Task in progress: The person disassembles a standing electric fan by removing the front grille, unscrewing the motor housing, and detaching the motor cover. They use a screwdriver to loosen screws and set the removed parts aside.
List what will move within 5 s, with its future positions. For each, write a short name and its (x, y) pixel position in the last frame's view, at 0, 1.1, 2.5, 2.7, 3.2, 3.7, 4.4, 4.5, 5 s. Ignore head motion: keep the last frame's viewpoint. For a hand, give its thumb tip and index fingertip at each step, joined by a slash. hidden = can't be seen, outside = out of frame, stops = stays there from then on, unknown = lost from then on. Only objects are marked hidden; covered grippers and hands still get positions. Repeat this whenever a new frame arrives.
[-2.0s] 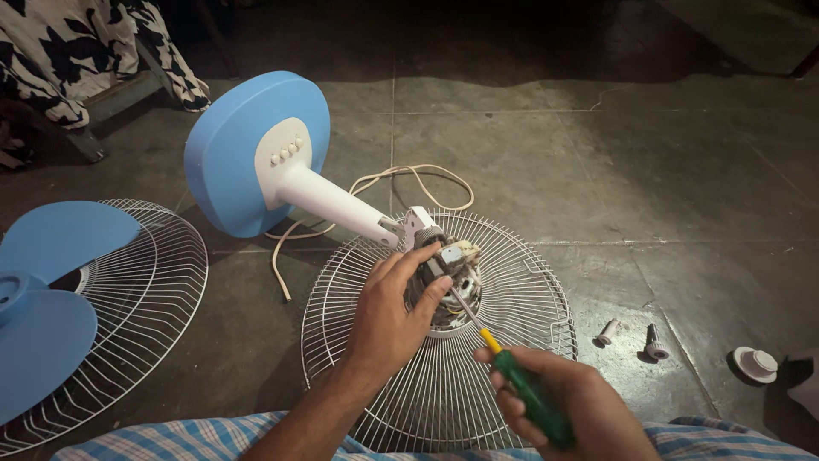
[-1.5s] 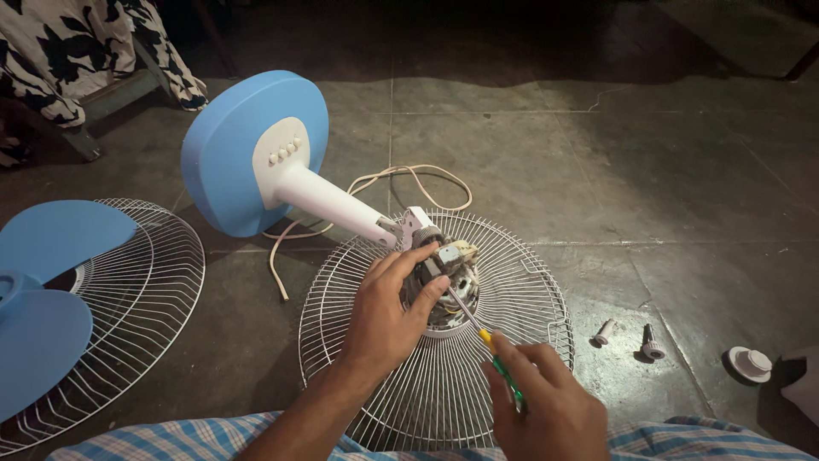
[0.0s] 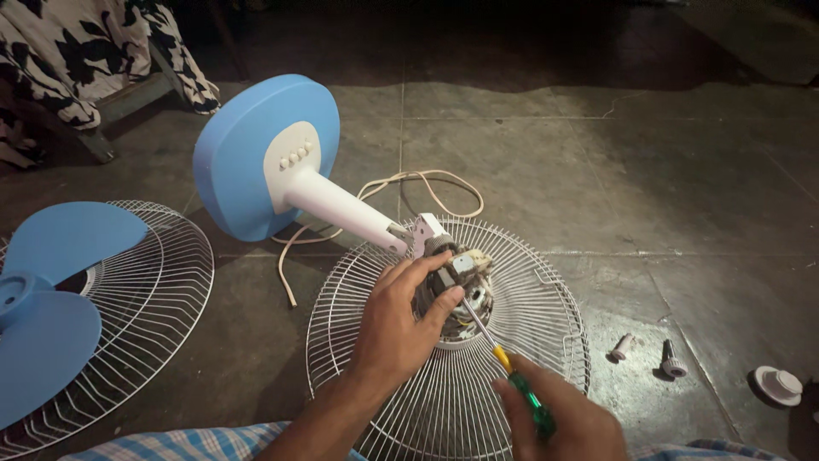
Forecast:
green and yellow screwdriver: (508, 368) (513, 366) (513, 361) (515, 367) (505, 365) (507, 365) (505, 365) (505, 369) (524, 360)
blue and white fan body with rear grille: (404, 241) (408, 250) (414, 258) (412, 258) (407, 250) (410, 252) (407, 248) (408, 252) (423, 250)
right hand: (498, 385)/(507, 356) (535, 364)/(501, 385) (531, 382)/(526, 373) (512, 393)/(536, 370) (523, 383)/(515, 398) (507, 389)/(515, 389) (498, 391)/(521, 382) (494, 384)/(518, 378) (515, 384)/(546, 366)

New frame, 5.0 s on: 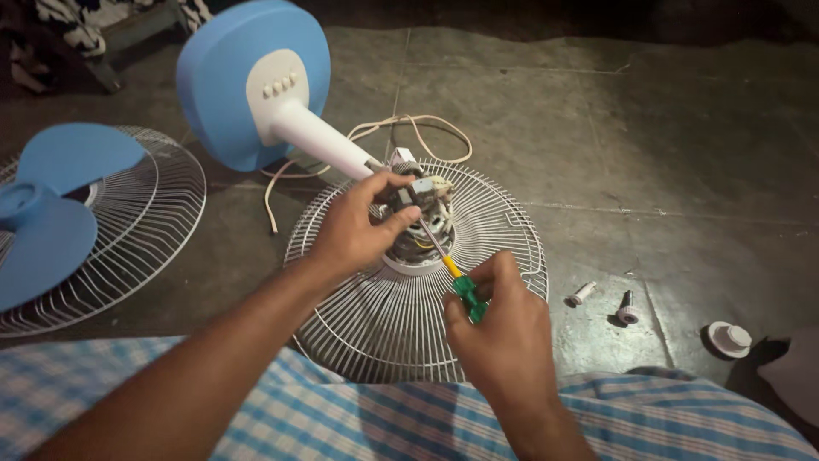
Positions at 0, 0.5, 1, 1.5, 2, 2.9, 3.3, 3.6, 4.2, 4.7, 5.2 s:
green and yellow screwdriver: (458, 275) (456, 259) (452, 264) (441, 275) (446, 275) (441, 279) (443, 280) (440, 278) (430, 275) (443, 279) (442, 279)
blue and white fan body with rear grille: (379, 174) (356, 162) (364, 163) (365, 169) (355, 162) stops
left hand: (418, 214)/(411, 184) (408, 201)/(397, 173) (416, 203)/(407, 175) (410, 205)/(401, 174) (402, 201)/(395, 171) (404, 205)/(395, 177) (403, 204)/(396, 176) (405, 202)/(396, 174) (404, 205)/(397, 178) (405, 212)/(401, 179) (407, 212)/(401, 182)
right hand: (447, 295)/(477, 282) (446, 274)/(469, 269) (450, 291)/(467, 276) (434, 291)/(452, 289) (435, 293)/(458, 283) (438, 286)/(441, 301) (434, 297)/(450, 301) (435, 296)/(438, 299) (435, 280)/(432, 296) (432, 294)/(453, 292) (430, 295)/(445, 292)

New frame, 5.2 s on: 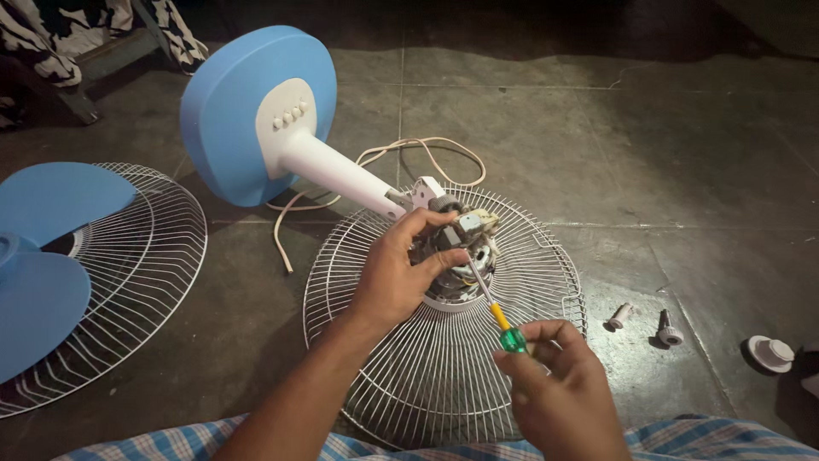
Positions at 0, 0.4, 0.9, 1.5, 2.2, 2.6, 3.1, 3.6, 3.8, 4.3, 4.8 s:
left hand: (468, 258)/(455, 223) (468, 257)/(457, 223) (465, 260)/(459, 217) (460, 253)/(456, 213) stops
right hand: (496, 349)/(508, 343) (507, 333)/(517, 339) (506, 340)/(531, 331) (505, 337)/(517, 328) (506, 337)/(510, 347) (504, 338)/(527, 328) (523, 322)/(525, 332) (503, 322)/(516, 336) (520, 315)/(512, 336) (491, 332)/(515, 333) (489, 338)/(514, 333)

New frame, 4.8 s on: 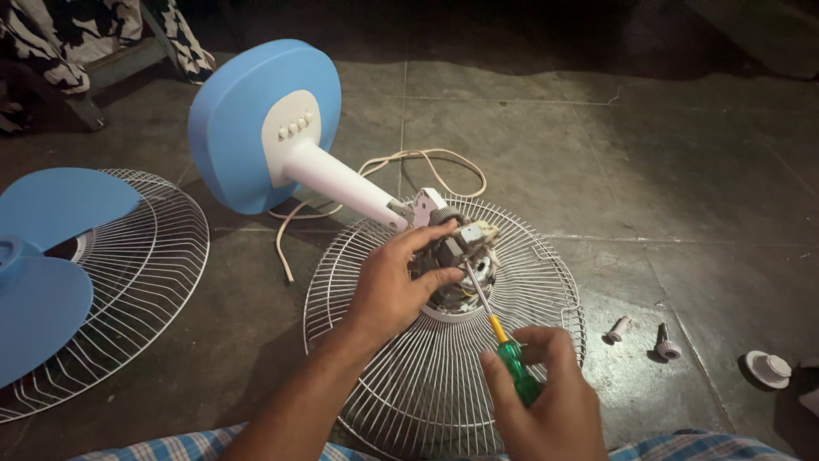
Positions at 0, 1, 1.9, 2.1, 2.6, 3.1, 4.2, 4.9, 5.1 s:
green and yellow screwdriver: (504, 342) (510, 340) (507, 340) (511, 344) (596, 415) (616, 414) (619, 290) (635, 292) (728, 299)
left hand: (463, 276)/(456, 223) (463, 278)/(459, 227) (464, 279)/(457, 233) (466, 284)/(458, 232) outside/(349, 437) outside/(374, 459) (404, 268)/(348, 212) (407, 318)/(346, 258) (408, 326)/(351, 260)
right hand: (490, 355)/(515, 350) (499, 354)/(522, 349) (494, 338)/(507, 352) (495, 343)/(506, 355) (567, 449)/(603, 453) (577, 440)/(594, 451) (589, 308)/(578, 315) (622, 306)/(623, 318) (718, 323)/(716, 329)

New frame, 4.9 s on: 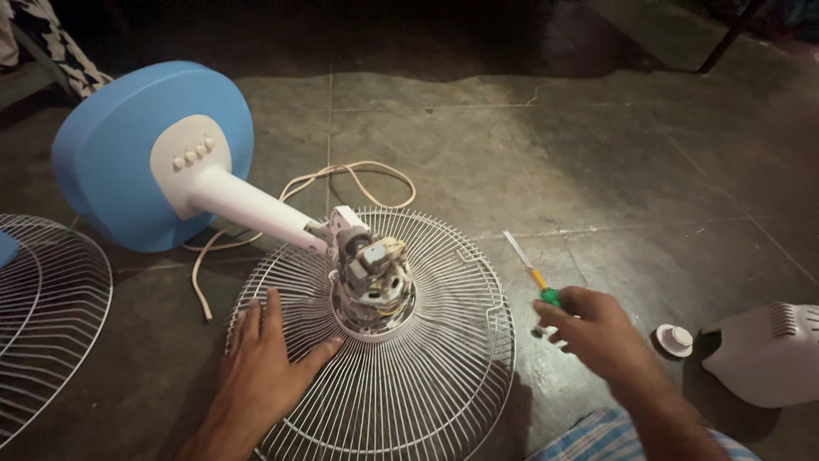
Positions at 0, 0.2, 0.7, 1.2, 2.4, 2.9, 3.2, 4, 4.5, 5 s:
green and yellow screwdriver: (544, 288) (649, 275) (661, 321) (641, 339) (625, 343) (572, 306) stops
blue and white fan body with rear grille: (324, 238) (324, 238) (324, 238) (324, 238) (324, 238) (324, 238) (324, 238) (324, 238) (309, 268) (304, 313)
white vented motor cover: (768, 355) (768, 355) (768, 355) (768, 355) (768, 355) (727, 359) (661, 357) (469, 351) (452, 339) (460, 264)
left hand: (335, 342)/(266, 288) (337, 349)/(272, 289) (357, 373)/(308, 317) (360, 376)/(311, 319) (360, 372)/(312, 318) (344, 364)/(292, 311) (287, 325)/(224, 294) (302, 300)/(294, 202) (296, 316)/(273, 230) (312, 356)/(260, 298)
right hand: (536, 302)/(541, 312) (622, 305)/(623, 309) (644, 345)/(653, 346) (629, 357)/(648, 359) (622, 320)/(647, 337) (673, 330)/(701, 321) (636, 314)/(663, 295) (533, 316)/(556, 267) (482, 333)/(504, 266) (480, 314)/(504, 221)

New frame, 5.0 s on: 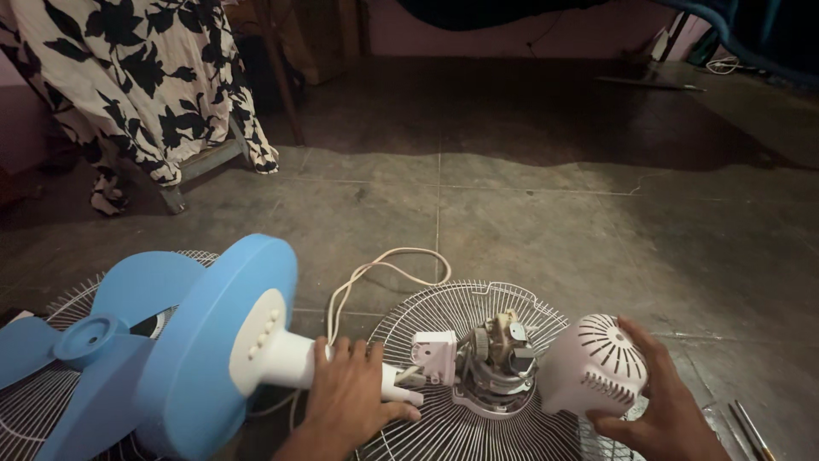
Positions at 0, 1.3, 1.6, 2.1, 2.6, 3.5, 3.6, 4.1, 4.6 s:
blue and white fan body with rear grille: (417, 378) (417, 352) (413, 357) (410, 349) (413, 349) (416, 356) (418, 359) (416, 356) (412, 351)
left hand: (418, 422)/(376, 353) (348, 374)/(359, 336) (396, 383)/(408, 335) (348, 373)/(360, 343) (370, 369)/(379, 345) (405, 368)/(433, 331) (407, 367)/(433, 334) (409, 358)/(433, 328) (411, 351)/(427, 332)

